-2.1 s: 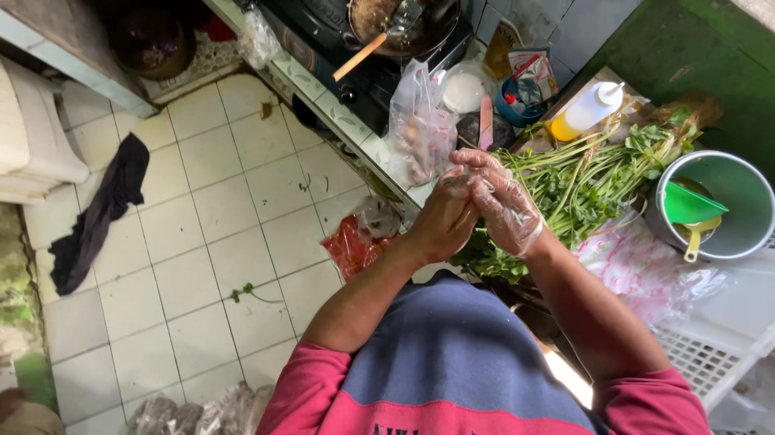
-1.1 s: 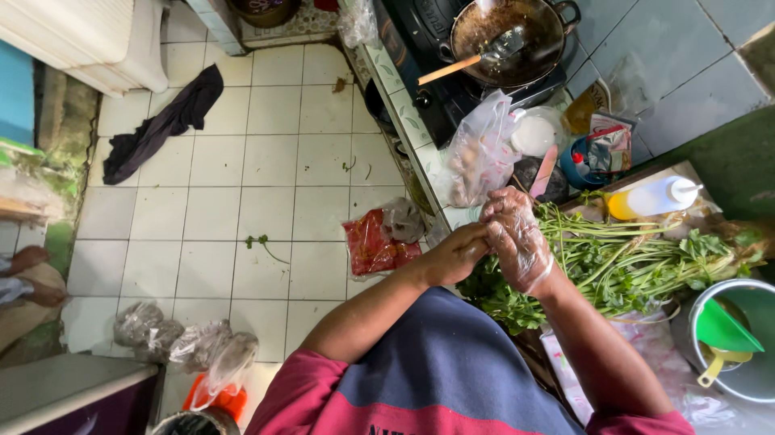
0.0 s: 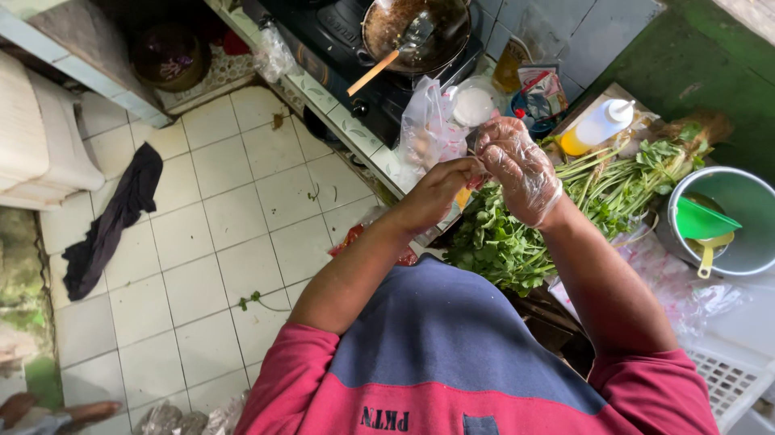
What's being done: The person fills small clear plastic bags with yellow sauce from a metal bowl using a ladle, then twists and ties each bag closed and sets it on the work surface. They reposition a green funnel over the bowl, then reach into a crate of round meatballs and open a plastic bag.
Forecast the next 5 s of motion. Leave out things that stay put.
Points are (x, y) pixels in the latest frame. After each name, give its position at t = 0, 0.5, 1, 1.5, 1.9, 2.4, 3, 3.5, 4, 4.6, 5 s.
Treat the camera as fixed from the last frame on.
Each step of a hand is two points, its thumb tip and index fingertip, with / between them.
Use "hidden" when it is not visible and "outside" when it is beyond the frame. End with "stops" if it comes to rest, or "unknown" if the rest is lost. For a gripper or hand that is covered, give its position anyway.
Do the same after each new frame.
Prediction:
small clear plastic bag of yellow sauce: (465, 186) (441, 184) (439, 209) hidden hidden hidden (432, 167) (368, 156) (246, 110) (263, 103) (322, 120)
left hand: (468, 176)/(476, 185) (453, 186)/(467, 179) (443, 188)/(454, 188) (449, 216)/(461, 198) (418, 213)/(422, 220) (395, 164)/(406, 168) (435, 157)/(446, 154) (380, 153)/(393, 150) (238, 91)/(252, 97) (248, 85)/(262, 84) (320, 109)/(332, 111)
right hand: (484, 162)/(478, 160) (458, 164)/(450, 162) (458, 169)/(447, 178) (435, 193)/(427, 189) (411, 195)/(403, 200) (374, 128)/(373, 138) (435, 143)/(424, 133) (364, 117)/(367, 131) (221, 122)/(240, 92) (268, 112)/(275, 99) (311, 132)/(307, 116)

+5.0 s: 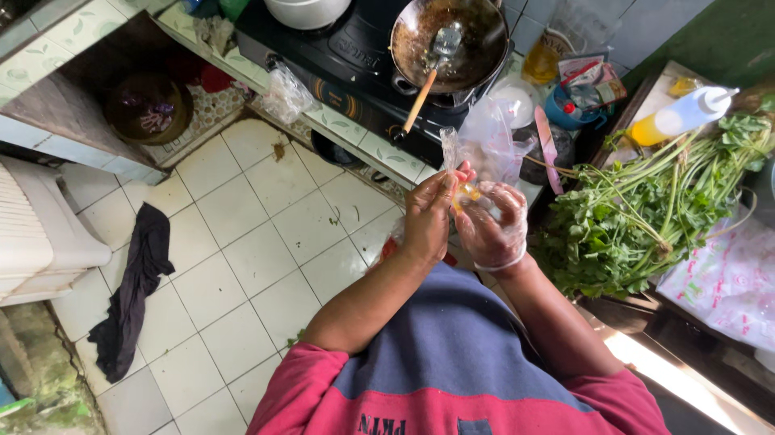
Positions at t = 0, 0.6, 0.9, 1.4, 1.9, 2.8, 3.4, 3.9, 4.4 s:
small clear plastic bag of yellow sauce: (466, 193) (410, 198) (400, 198) (417, 198) (458, 217) (455, 241) (454, 254) (465, 243) (466, 221)
left hand: (452, 178)/(465, 178) (407, 195)/(418, 187) (387, 194)/(397, 184) (410, 178)/(424, 178) (458, 213)/(457, 216) (473, 228)/(477, 223) (470, 237)/(476, 240) (467, 237)/(469, 239) (461, 212)/(467, 206)
right hand: (460, 210)/(467, 200) (414, 214)/(414, 204) (405, 213)/(411, 185) (437, 198)/(438, 175) (487, 215)/(481, 204) (496, 231)/(491, 244) (488, 244)/(477, 228) (480, 243)/(478, 237) (476, 221)/(471, 212)

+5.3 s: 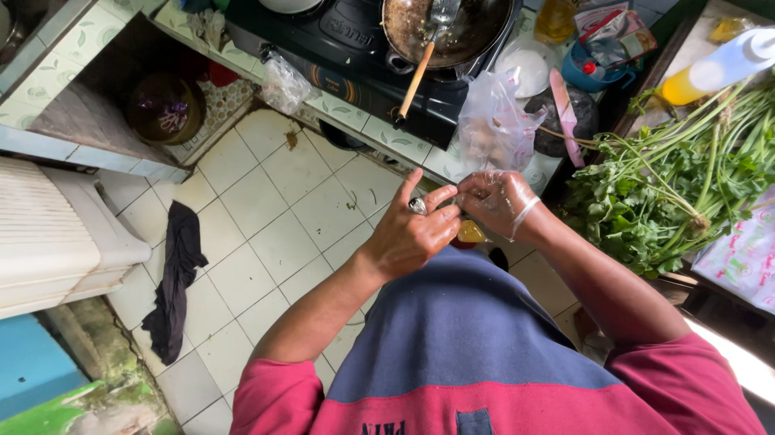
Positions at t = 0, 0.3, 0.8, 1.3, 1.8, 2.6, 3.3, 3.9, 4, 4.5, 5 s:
small clear plastic bag of yellow sauce: (469, 230) (448, 211) (446, 177) (447, 176) (445, 168) (445, 173) (450, 185) (453, 197) (454, 197) (440, 199) (453, 198)
left hand: (453, 227)/(452, 222) (437, 211)/(431, 213) (438, 188)/(445, 188) (441, 196)/(442, 191) (447, 199)/(459, 182) (449, 196)/(462, 186) (451, 204)/(456, 189) (453, 201)/(451, 193) (452, 203)/(451, 192) (453, 199)/(451, 194) (464, 198)/(464, 193)
right hand: (461, 197)/(457, 194) (454, 200)/(457, 198) (446, 197)/(449, 194) (448, 199)/(448, 194) (459, 185)/(458, 177) (457, 190)/(456, 187) (463, 200)/(469, 199) (460, 199)/(465, 195) (456, 207)/(457, 202) (456, 197)/(455, 192) (469, 195)/(470, 190)

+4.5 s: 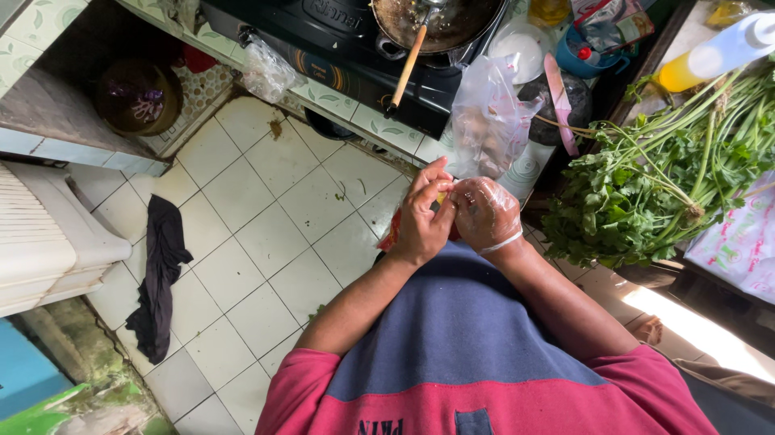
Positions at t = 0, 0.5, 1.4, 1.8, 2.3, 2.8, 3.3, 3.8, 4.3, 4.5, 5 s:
small clear plastic bag of yellow sauce: (442, 196) (455, 194) (472, 195) (467, 209) (464, 200) (464, 195) (458, 192) (446, 191) (449, 210) (448, 223) (437, 219)
left hand: (455, 195)/(452, 190) (466, 193)/(466, 188) (472, 193)/(472, 187) (470, 194)/(475, 187) (458, 187)/(465, 182) (458, 193)/(464, 187) (459, 187)/(464, 182) (450, 185)/(458, 180) (454, 187)/(457, 184) (457, 195)/(466, 205) (457, 220)/(456, 222)
right hand: (458, 193)/(458, 188) (471, 191)/(473, 186) (479, 189)/(483, 182) (479, 194)/(481, 189) (469, 198)/(473, 191) (465, 196)/(468, 193) (458, 191)/(467, 194) (451, 185)/(454, 182) (451, 208)/(447, 192) (453, 218)/(441, 201) (457, 221)/(453, 195)

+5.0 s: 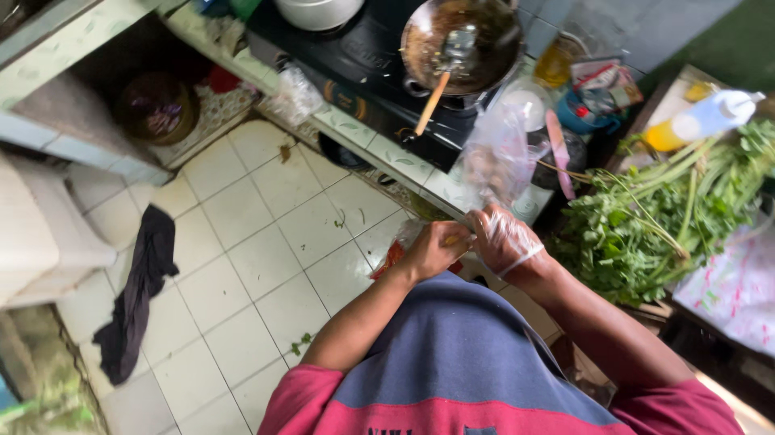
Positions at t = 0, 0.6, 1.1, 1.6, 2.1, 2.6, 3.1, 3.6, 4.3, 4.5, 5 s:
small clear plastic bag of yellow sauce: (454, 239) (469, 252) (481, 254) hidden hidden hidden hidden hidden hidden hidden hidden
left hand: (471, 243)/(469, 245) (476, 235)/(486, 236) (489, 256)/(486, 250) (511, 258)/(512, 255) (502, 256)/(502, 252) (464, 263)/(469, 267) (456, 273)/(454, 266) (546, 262)/(545, 263) (575, 245)/(585, 239) (594, 243)/(608, 234) (599, 241)/(599, 239)
right hand: (474, 241)/(473, 217) (488, 251)/(475, 225) (490, 262)/(497, 262) (519, 253)/(514, 267) (503, 258)/(497, 267) (468, 273)/(466, 242) (460, 281)/(470, 287) (544, 265)/(544, 271) (568, 253)/(562, 259) (593, 255)/(595, 259) (590, 249)/(585, 253)

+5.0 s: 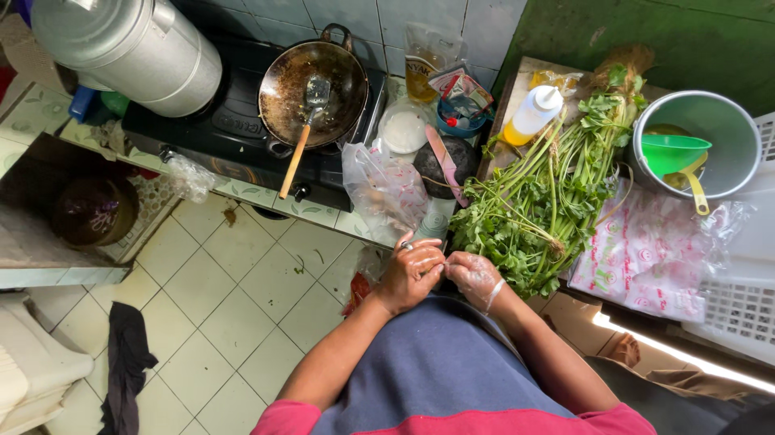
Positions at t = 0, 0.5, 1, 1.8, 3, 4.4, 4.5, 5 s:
left hand: (440, 268)/(442, 266) (405, 275)/(408, 274) (420, 271)/(422, 269) (463, 289)/(466, 283) (463, 283)/(466, 280) (373, 277)/(377, 269) (377, 281)/(382, 273) (391, 184)/(379, 164)
right hand: (449, 271)/(448, 275) (414, 278)/(410, 283) (433, 276)/(430, 282) (468, 294)/(465, 298) (469, 288)/(464, 293) (600, 91)/(595, 87) (585, 103)/(583, 95) (708, 230)/(705, 228)

